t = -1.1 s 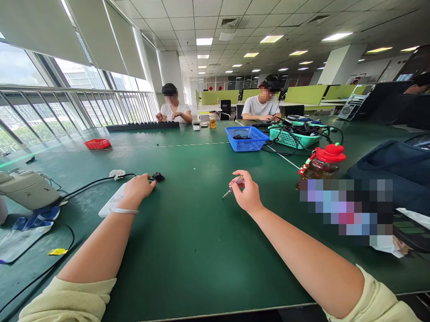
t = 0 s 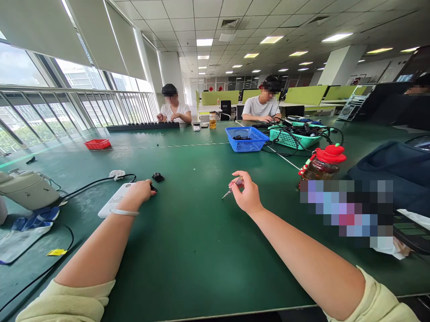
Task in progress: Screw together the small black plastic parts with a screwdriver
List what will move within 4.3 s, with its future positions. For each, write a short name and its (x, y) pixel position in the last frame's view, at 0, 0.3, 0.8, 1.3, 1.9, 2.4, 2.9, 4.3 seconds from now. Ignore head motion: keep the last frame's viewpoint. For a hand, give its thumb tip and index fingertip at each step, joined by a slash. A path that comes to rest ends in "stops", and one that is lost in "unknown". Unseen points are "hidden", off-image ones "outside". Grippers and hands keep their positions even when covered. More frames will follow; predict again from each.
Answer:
small screwdriver: (233, 187) (233, 187) (228, 194) (225, 197) (222, 201) (215, 221) (223, 209) (224, 209)
black plastic housing: (153, 188) (152, 190) (206, 196) stops
left hand: (154, 191)/(152, 187) (153, 189)/(151, 188) (199, 200)/(212, 189) (211, 202)/(214, 188) (213, 200)/(214, 195) stops
right hand: (233, 184)/(233, 177) (233, 183)/(233, 176) (224, 194)/(219, 191) (225, 199)/(223, 202) (219, 200)/(214, 200) (205, 225)/(213, 223) (215, 208)/(217, 214) (217, 208)/(222, 215)

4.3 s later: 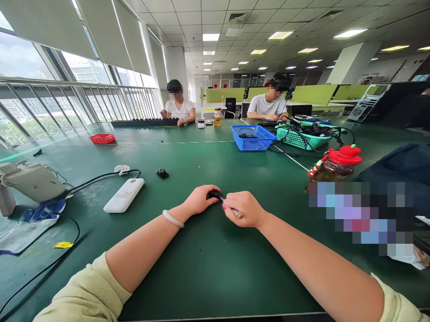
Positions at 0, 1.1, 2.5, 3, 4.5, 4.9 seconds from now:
small screwdriver: (232, 208) (221, 220) (245, 179) (228, 185) (222, 184) (225, 182)
left hand: (217, 199)/(220, 192) (214, 199)/(220, 192) (215, 202)/(218, 181) (216, 202)/(220, 183) (217, 202)/(221, 193) (217, 199)/(221, 190)
right hand: (225, 207)/(229, 215) (212, 217)/(220, 220) (238, 174)/(246, 179) (224, 184)/(227, 187) (225, 181)/(218, 174) (226, 181)/(222, 174)

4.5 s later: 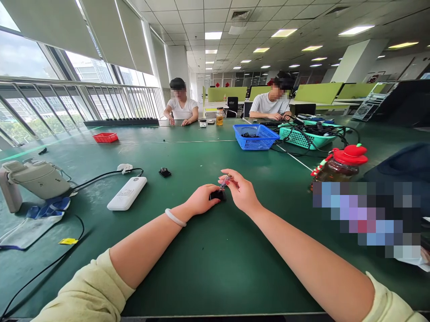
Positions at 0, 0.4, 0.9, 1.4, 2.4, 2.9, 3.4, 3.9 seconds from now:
small screwdriver: (224, 182) (227, 180) (241, 180) (236, 180) (240, 185) stops
black plastic housing: (216, 195) (217, 193) (217, 193) (216, 191) hidden hidden (153, 183) (153, 183)
small black plastic insert: (226, 182) (226, 182) (226, 182) (221, 186) hidden hidden (153, 175) hidden
left hand: (219, 201)/(224, 192) (219, 198)/(224, 189) (211, 186)/(219, 179) (215, 196)/(216, 181) (161, 184)/(166, 175) (162, 179)/(165, 174) (150, 173)/(155, 171) (149, 175)/(152, 176)
right hand: (227, 180)/(220, 173) (228, 179)/(225, 173) (244, 176)/(242, 170) (238, 178)/(237, 177) (246, 178)/(244, 174) stops

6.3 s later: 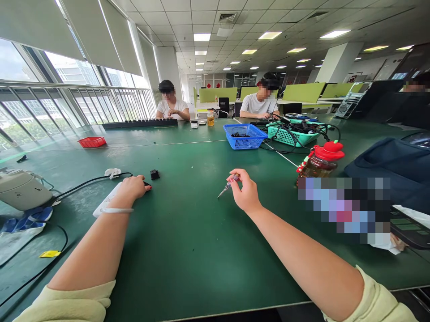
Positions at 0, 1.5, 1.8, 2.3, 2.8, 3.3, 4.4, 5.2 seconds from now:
small screwdriver: (228, 185) (229, 185) (229, 185) (229, 185) (228, 185) (223, 187) (221, 195) (224, 195)
black plastic housing: (146, 186) (146, 185) (146, 186) (147, 186) (146, 189) (196, 189) (208, 195) (208, 196)
left hand: (149, 187)/(143, 181) (151, 185)/(144, 185) (150, 188)/(145, 185) (150, 187)/(145, 185) (154, 191)/(145, 191) (192, 191)/(200, 189) (212, 200)/(216, 190) (211, 199)/(215, 193)
right hand: (232, 180)/(230, 175) (233, 179)/(230, 175) (233, 179)/(230, 175) (232, 179)/(230, 175) (232, 179)/(230, 175) (225, 185)/(221, 177) (221, 196)/(219, 197) (221, 192)/(224, 198)

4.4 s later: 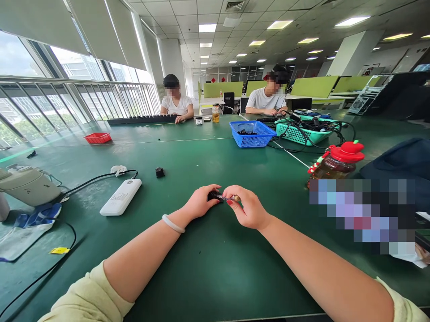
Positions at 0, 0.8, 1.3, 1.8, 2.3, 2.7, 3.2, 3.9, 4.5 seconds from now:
small screwdriver: (230, 198) (233, 197) (226, 211) (229, 210) (231, 209) (228, 211) (229, 210) (240, 181) (227, 183)
left hand: (219, 201)/(222, 190) (218, 199)/(222, 194) (215, 200)/(222, 193) (216, 199)/(222, 193) (216, 200)/(222, 193) (215, 200)/(221, 192) (216, 201)/(221, 190) (215, 203)/(218, 179) (215, 204)/(221, 182)
right hand: (230, 199)/(228, 200) (230, 195)/(233, 200) (221, 211)/(222, 217) (224, 210)/(225, 215) (222, 208)/(227, 214) (219, 210)/(225, 216) (219, 209)/(228, 214) (240, 175)/(237, 181) (223, 180)/(227, 183)

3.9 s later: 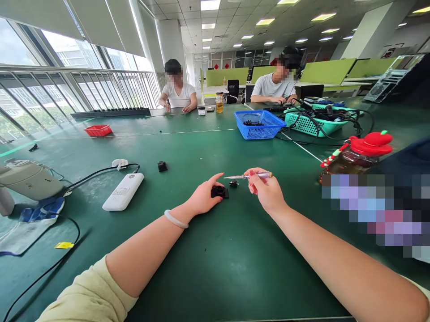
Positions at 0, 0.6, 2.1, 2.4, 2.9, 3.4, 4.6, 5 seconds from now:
small screwdriver: (249, 176) (234, 178) (234, 180) (255, 174) (244, 181) (250, 182) stops
black plastic housing: (219, 191) (220, 192) (220, 190) (220, 192) (222, 192) hidden (156, 176) (156, 176)
small black plastic insert: (233, 183) (233, 183) (233, 183) (233, 183) hidden hidden (151, 168) hidden
left hand: (220, 198)/(223, 174) (221, 199)/(227, 176) (219, 194)/(228, 180) (211, 188)/(214, 180) (229, 198)/(231, 183) (190, 179)/(190, 176) (151, 165)/(155, 165) (154, 170)/(157, 169)
right hand: (249, 170)/(245, 176) (230, 175)/(234, 178) (228, 180)/(236, 175) (253, 169)/(259, 167) (241, 178)/(246, 175) (248, 175)/(252, 174) stops

